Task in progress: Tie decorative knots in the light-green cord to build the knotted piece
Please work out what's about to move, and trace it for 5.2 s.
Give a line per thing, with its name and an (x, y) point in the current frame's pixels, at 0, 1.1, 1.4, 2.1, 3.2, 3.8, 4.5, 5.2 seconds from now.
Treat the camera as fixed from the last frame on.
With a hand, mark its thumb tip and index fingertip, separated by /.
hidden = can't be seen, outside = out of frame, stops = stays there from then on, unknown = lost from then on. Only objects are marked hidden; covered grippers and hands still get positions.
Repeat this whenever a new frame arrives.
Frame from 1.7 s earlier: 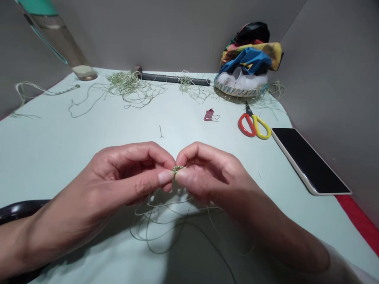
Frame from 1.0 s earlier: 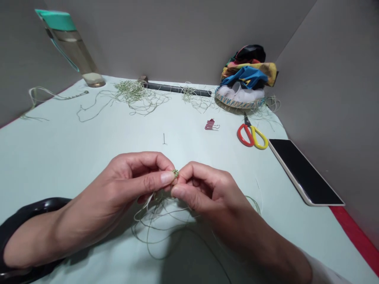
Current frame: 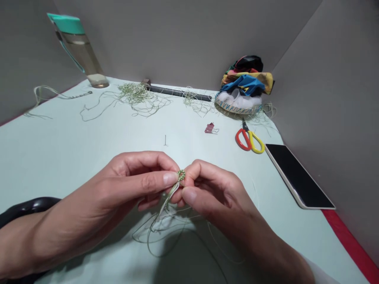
light-green knotted cord piece: (181, 175) (184, 179) (185, 178) (181, 180) (179, 180) (178, 173) (175, 176) (174, 165)
left hand: (186, 175)/(181, 191) (188, 182)/(175, 197) (187, 182)/(179, 192) (186, 184)/(180, 194) (187, 185)/(178, 194) (182, 175)/(176, 184) (186, 172)/(176, 184) (183, 165)/(177, 174)
right hand: (169, 186)/(189, 200) (177, 184)/(193, 188) (181, 181)/(191, 185) (173, 179)/(189, 186) (176, 180)/(187, 186) (163, 188)/(178, 192) (169, 185)/(178, 203) (166, 195)/(174, 205)

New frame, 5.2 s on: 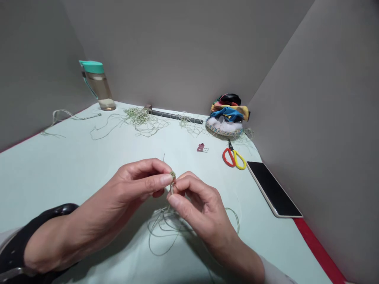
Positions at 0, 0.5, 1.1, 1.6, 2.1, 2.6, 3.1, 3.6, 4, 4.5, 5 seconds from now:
light-green knotted cord piece: (173, 177) (168, 162) (189, 205) (183, 181) (181, 181) (181, 182) (180, 181) (179, 179) stops
left hand: (179, 176)/(174, 183) (174, 165)/(166, 166) (198, 213)/(184, 213) (187, 184)/(183, 189) (177, 180)/(175, 186) (171, 179)/(168, 187) (181, 177)/(178, 191) (179, 173)/(178, 195) (180, 178)/(177, 182) (179, 178)/(175, 188) (183, 180)/(178, 189)
right hand: (167, 199)/(172, 206) (203, 221)/(211, 235) (203, 227)/(199, 212) (177, 199)/(178, 208) (167, 206)/(182, 209) (177, 195)/(185, 207) (176, 194)/(186, 204) (179, 195)/(182, 209) (183, 191)/(187, 204) (177, 203)/(183, 208) (174, 201)/(175, 208)

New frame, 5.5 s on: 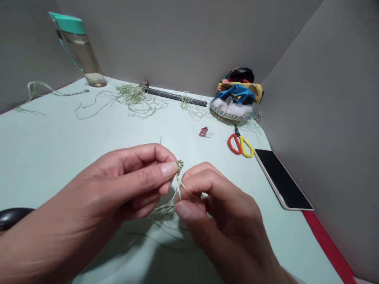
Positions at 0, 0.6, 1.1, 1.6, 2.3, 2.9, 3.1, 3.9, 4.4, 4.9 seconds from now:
light-green knotted cord piece: (179, 166) (178, 166) (182, 166) (183, 169) (185, 179) (186, 181) (186, 182) (190, 177) (187, 177) (181, 182)
left hand: (179, 168)/(175, 182) (178, 165)/(177, 183) (178, 163)/(182, 188) (187, 165)/(184, 178) (165, 155)/(171, 173) (173, 176)/(173, 197) (175, 177)/(174, 197) (185, 194)/(177, 200) (180, 182)/(179, 194) (174, 178)/(178, 193)
right hand: (172, 208)/(181, 219) (168, 208)/(187, 223) (191, 195)/(200, 212) (193, 197)/(202, 192) (184, 190)/(198, 215) (179, 200)/(193, 193) (174, 201)/(193, 196) (179, 189)/(196, 191) (183, 185)/(195, 193) (181, 188)/(183, 186)

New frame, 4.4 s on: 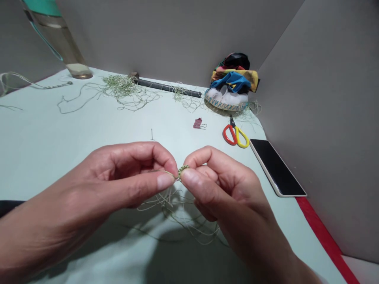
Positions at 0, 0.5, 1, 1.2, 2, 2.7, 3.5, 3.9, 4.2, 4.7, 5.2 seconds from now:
light-green knotted cord piece: (181, 171) (175, 176) (179, 179) (177, 179) (176, 170) (184, 176) (187, 175) (184, 175) (176, 186) (170, 175) (171, 160)
left hand: (174, 176)/(174, 189) (167, 173)/(172, 188) (178, 185)/(174, 196) (177, 175)/(181, 191) (171, 168)/(173, 180) (188, 172)/(186, 180) (191, 168)/(186, 184) (187, 162)/(188, 183) (179, 164)/(175, 184) (180, 154)/(183, 164) unknown
right hand: (177, 179)/(189, 187) (175, 183)/(176, 181) (179, 187)/(174, 178) (178, 185)/(175, 173) (170, 193)/(183, 203) (197, 185)/(202, 193) (185, 176)/(199, 192) (183, 188)/(197, 196) (188, 192)/(177, 214) (193, 199)/(176, 209) (248, 194)/(250, 209)

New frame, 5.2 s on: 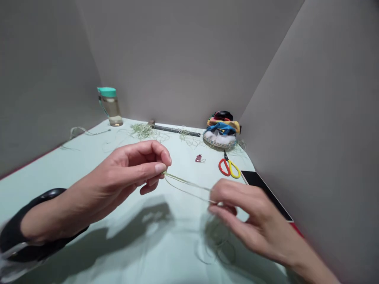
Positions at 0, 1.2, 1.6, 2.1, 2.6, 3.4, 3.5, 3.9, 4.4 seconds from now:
light-green knotted cord piece: (165, 173) (164, 180) (164, 174) (168, 172) (165, 174) (163, 178) (163, 177) (173, 166) (174, 164)
left hand: (175, 166)/(169, 169) (175, 164)/(177, 172) (175, 159)/(177, 164) (177, 160)/(177, 161) (174, 163)/(178, 163) (172, 166)/(174, 163) (173, 165)/(174, 163) (169, 173)/(169, 172) (170, 168)/(170, 170)
right hand: (215, 203)/(217, 215) (156, 193)/(172, 196) (164, 185)/(173, 194) (166, 184)/(172, 188) (160, 186)/(172, 191) (152, 188)/(169, 182) (155, 186)/(170, 183) (165, 173)/(173, 176) (169, 173)/(175, 172)

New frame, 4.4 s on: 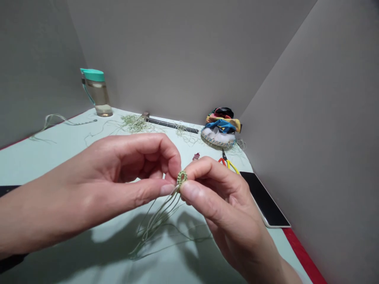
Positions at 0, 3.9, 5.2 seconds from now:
light-green knotted cord piece: (181, 178) (176, 170) (185, 177)
right hand: (176, 192)/(185, 192) (175, 172)/(178, 187) (155, 210)/(179, 177)

